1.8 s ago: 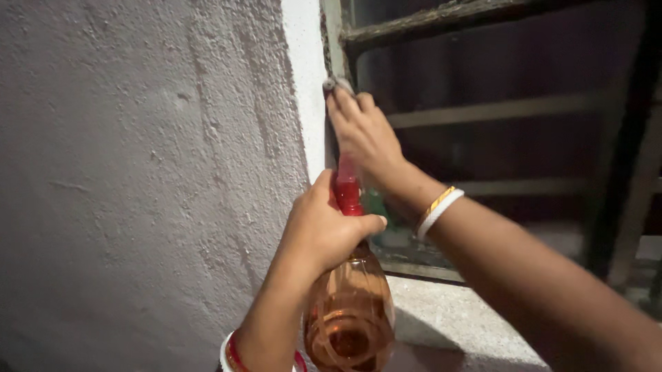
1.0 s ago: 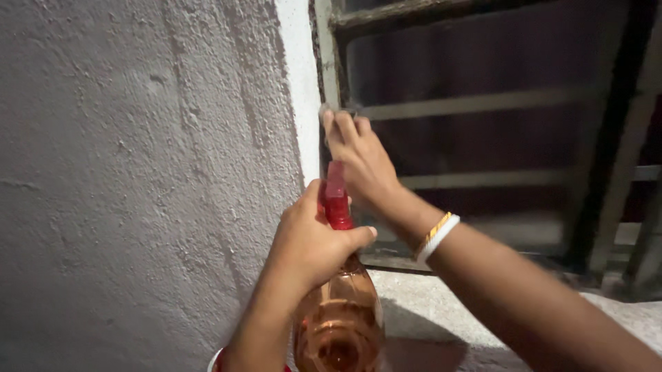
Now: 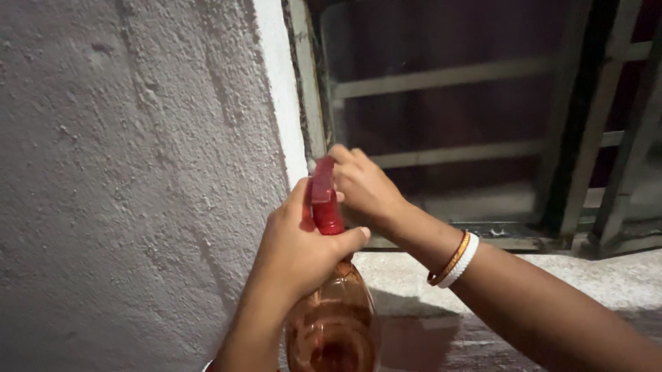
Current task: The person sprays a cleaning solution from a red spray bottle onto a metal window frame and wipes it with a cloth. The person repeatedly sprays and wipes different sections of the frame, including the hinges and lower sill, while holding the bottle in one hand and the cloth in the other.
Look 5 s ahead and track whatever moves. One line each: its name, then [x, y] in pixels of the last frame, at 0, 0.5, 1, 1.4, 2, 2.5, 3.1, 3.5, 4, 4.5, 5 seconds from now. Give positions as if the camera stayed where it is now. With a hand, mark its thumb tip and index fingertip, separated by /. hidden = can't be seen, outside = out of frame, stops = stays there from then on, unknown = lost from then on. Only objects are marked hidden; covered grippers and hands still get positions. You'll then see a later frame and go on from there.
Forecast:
amber spray bottle with red nozzle: [333, 291] [330, 303] [332, 332] [336, 361] [342, 363] [346, 364] [384, 369] [405, 361] [479, 357] [549, 368] [624, 364]
grey cleaning cloth: [339, 184] [349, 222] [310, 172] [347, 226] [315, 192] [347, 238] [392, 242] [483, 250] [490, 247] [553, 277] outside
left hand: [365, 235]/[334, 198] [358, 243]/[323, 214] [354, 274]/[313, 250] [351, 301]/[314, 267] [360, 301]/[321, 265] [365, 308]/[326, 266] [405, 317]/[367, 277] [427, 311]/[390, 274] [503, 306]/[458, 263] [570, 319]/[518, 272] outside/[605, 283]
right hand: [328, 196]/[327, 192] [357, 230]/[336, 210] [326, 192]/[302, 152] [347, 207]/[321, 185] [329, 231]/[318, 184] [349, 239]/[328, 222] [401, 248]/[373, 245] [483, 239]/[463, 239] [501, 261]/[481, 249] [575, 299]/[534, 278] outside

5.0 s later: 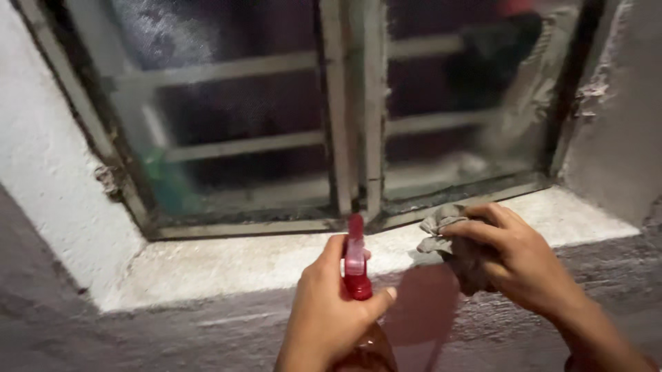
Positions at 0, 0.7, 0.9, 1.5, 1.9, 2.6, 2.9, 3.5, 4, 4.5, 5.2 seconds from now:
amber spray bottle with red nozzle: [360, 325] [377, 264] [377, 245] [369, 90] outside outside outside outside outside hidden hidden
grey cleaning cloth: [455, 243] [373, 143] [398, 202] outside outside outside outside hidden hidden hidden hidden
left hand: [389, 295]/[361, 253] [412, 247]/[377, 193] [414, 233]/[382, 176] outside outside unknown
right hand: [466, 251]/[443, 229] [390, 169]/[370, 140] [409, 222]/[386, 197] outside outside unknown

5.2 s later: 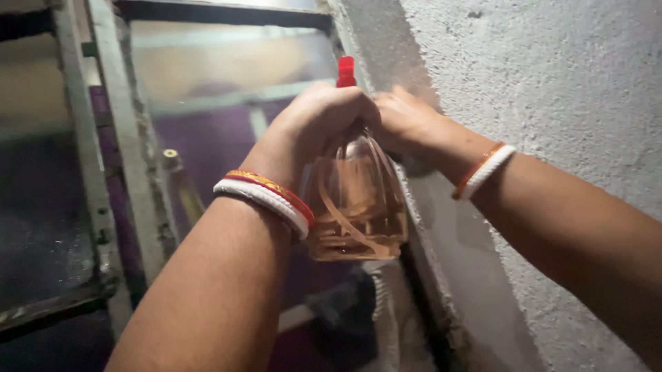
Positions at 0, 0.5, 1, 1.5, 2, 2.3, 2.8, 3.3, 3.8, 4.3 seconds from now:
amber spray bottle with red nozzle: [354, 170] [343, 182] [338, 186] [327, 228] [348, 304] [350, 329] outside outside outside outside
grey cleaning cloth: [405, 155] [341, 74] [400, 151] [350, 128] [345, 134] [366, 184] [355, 173] [346, 187] [369, 218] [379, 249]
left hand: [375, 112]/[370, 115] [358, 123]/[354, 128] [353, 135]/[348, 137] [350, 167]/[341, 170] [371, 233]/[357, 237] [376, 261]/[363, 257] [379, 300]/[363, 288] [378, 306]/[368, 291] [380, 323]/[371, 311] outside
right hand: [366, 133]/[359, 127] [356, 103]/[337, 88] [367, 148]/[366, 133] [355, 161]/[359, 144] [356, 151]/[353, 132] [374, 196]/[378, 190] [356, 183]/[354, 164] [333, 199]/[337, 166] [370, 236]/[369, 226] [394, 275]/[384, 250]

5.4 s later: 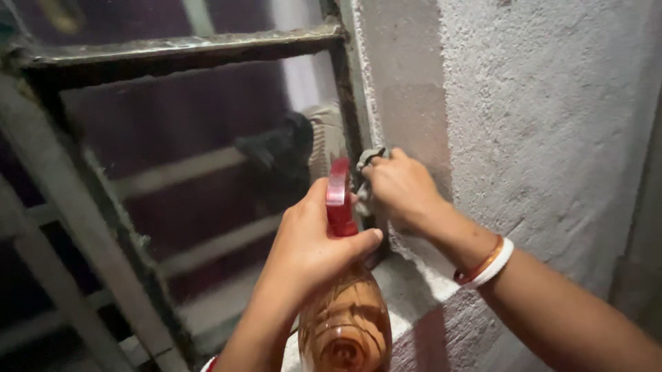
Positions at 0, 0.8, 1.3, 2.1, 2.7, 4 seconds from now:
amber spray bottle with red nozzle: [343, 289] outside outside outside stops
grey cleaning cloth: [369, 178] [294, 310] [302, 320] [342, 335] stops
left hand: [375, 234]/[346, 201] [107, 358]/[29, 306] outside outside unknown
right hand: [369, 203]/[376, 184] [309, 308]/[280, 293] [320, 338]/[289, 303] outside/[333, 359] unknown

